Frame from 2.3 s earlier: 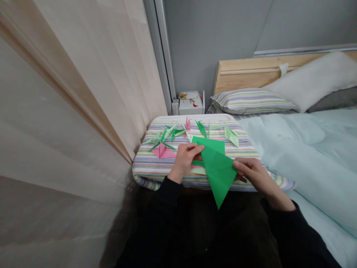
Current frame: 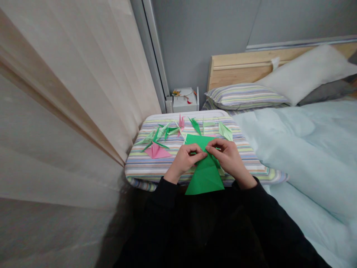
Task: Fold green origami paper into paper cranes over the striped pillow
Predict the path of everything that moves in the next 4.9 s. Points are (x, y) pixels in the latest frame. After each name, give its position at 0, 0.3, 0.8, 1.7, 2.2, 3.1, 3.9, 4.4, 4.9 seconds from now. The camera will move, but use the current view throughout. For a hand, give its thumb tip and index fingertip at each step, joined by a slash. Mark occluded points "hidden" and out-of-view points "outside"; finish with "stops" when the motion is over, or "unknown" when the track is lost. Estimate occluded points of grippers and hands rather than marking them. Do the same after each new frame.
green origami paper sheet: (206, 177) (210, 170) (219, 153) (206, 143) (201, 159) (204, 146) (207, 159) (208, 156) (209, 167)
left hand: (209, 154)/(202, 160) (211, 156)/(202, 161) (210, 157)/(202, 161) (199, 141)/(194, 137) (200, 152)/(195, 131) (194, 148)/(190, 139) (215, 156)/(216, 147) (202, 147)/(200, 147) (211, 156)/(208, 152)
right hand: (206, 147)/(207, 151) (212, 139)/(213, 142) (224, 124)/(225, 126) (234, 139)/(233, 142) (217, 152)/(215, 140) (215, 152)/(218, 140) (209, 151)/(208, 155) (216, 147)/(225, 140) (212, 150)/(215, 150)

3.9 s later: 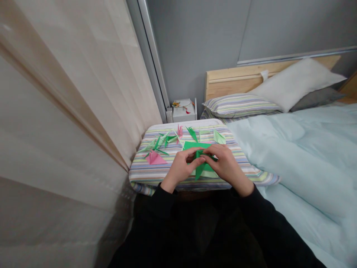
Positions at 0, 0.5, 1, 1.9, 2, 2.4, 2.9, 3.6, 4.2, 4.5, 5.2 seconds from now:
green origami paper sheet: (200, 162) (201, 159) (202, 168) (202, 172) (204, 171) (214, 163) (186, 139) (196, 149) (201, 154) (201, 155) (198, 155)
left hand: (206, 158)/(208, 151) (196, 151)/(195, 152) (203, 158)/(201, 156) (201, 156)/(202, 158) (202, 156)/(203, 158) (205, 165)/(201, 169) (188, 147)/(183, 152) (202, 160)/(198, 166) (196, 158)/(191, 164) (196, 158)/(191, 165) (197, 162)/(194, 145)
right hand: (202, 155)/(202, 159) (207, 151)/(215, 145) (203, 153)/(206, 153) (204, 155)/(205, 156) (203, 155)/(205, 156) (210, 150)/(213, 154) (212, 146)/(202, 149) (206, 147)/(211, 156) (208, 150)/(209, 148) (209, 150)/(208, 150) (206, 157)/(201, 147)

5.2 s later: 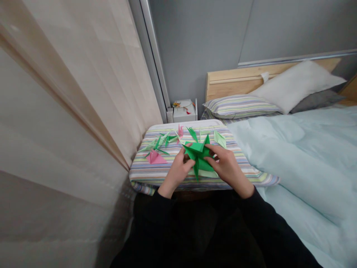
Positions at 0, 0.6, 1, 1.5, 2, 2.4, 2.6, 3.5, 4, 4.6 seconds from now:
green origami paper sheet: (198, 155) (199, 151) (201, 150) (205, 152) (203, 156) (202, 160) (203, 164) (203, 169) (203, 167) (209, 169)
left hand: (197, 162)/(195, 145) (191, 152)/(179, 136) (189, 151)/(182, 136) (196, 154)/(193, 149) (194, 151)/(192, 148) (201, 155)/(201, 154) (202, 156)/(204, 154) (204, 158)/(202, 158) (201, 155)/(199, 156) (201, 156)/(198, 165)
right hand: (206, 157)/(202, 147) (211, 157)/(212, 143) (216, 154)/(218, 142) (214, 154)/(215, 146) (214, 151)/(214, 153) (206, 157)/(208, 162) (207, 157)/(209, 162) (205, 158)/(206, 160) (207, 158)/(209, 160) (207, 157)/(208, 163)

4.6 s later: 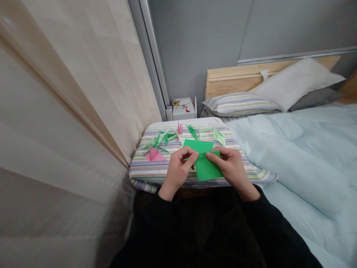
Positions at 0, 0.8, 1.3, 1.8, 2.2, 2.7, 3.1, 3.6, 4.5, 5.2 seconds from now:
green origami paper sheet: (208, 166) (203, 159) (209, 154) (201, 160) (196, 149) (201, 149) (203, 154) (203, 164) (205, 154) (196, 150)
left hand: (200, 153)/(197, 162) (197, 152)/(192, 157) (206, 162)/(197, 166) (208, 166)/(203, 167) (202, 155)/(198, 156) (208, 161)/(202, 167) (208, 165)/(203, 161) (203, 158)/(203, 149) (205, 151)/(200, 155) (200, 150)/(196, 150)
right hand: (206, 154)/(207, 160) (203, 162)/(205, 163) (205, 151)/(207, 151) (204, 148)/(209, 154) (199, 156)/(203, 158) (208, 150)/(212, 159) (210, 149)/(212, 147) (206, 157)/(205, 152) (200, 154)/(208, 150) (207, 157)/(213, 154)

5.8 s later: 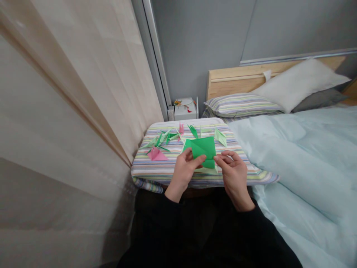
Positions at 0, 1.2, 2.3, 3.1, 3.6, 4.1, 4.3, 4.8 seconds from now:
green origami paper sheet: (203, 149) (201, 156) (203, 157) (202, 163) (200, 168) (202, 175) stops
left hand: (205, 155)/(200, 151) (192, 149)/(197, 157) (190, 152)/(195, 148) (196, 156)/(193, 156) (206, 164)/(202, 172) (206, 165)/(208, 168) stops
right hand: (214, 156)/(223, 155) (208, 162)/(209, 166) (209, 165)/(215, 164) (205, 170)/(211, 169) (206, 163)/(206, 164) (206, 172)/(208, 177) stops

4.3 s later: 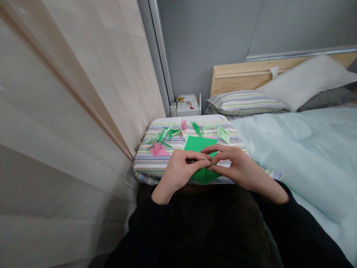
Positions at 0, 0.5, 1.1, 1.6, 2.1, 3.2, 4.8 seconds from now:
green origami paper sheet: (205, 172) (204, 172) (208, 171) (208, 162) (206, 160) (204, 159) (210, 162)
left hand: (210, 162)/(212, 162) (210, 162)/(211, 163) (211, 157)/(211, 160) (208, 166)/(209, 163) (205, 161)/(208, 160) (201, 160)/(203, 161) unknown
right hand: (207, 166)/(211, 174) (207, 166)/(211, 174) (206, 170)/(198, 170) (207, 163)/(210, 168) (206, 159)/(207, 162) (208, 155)/(209, 156) (214, 148)/(211, 150)

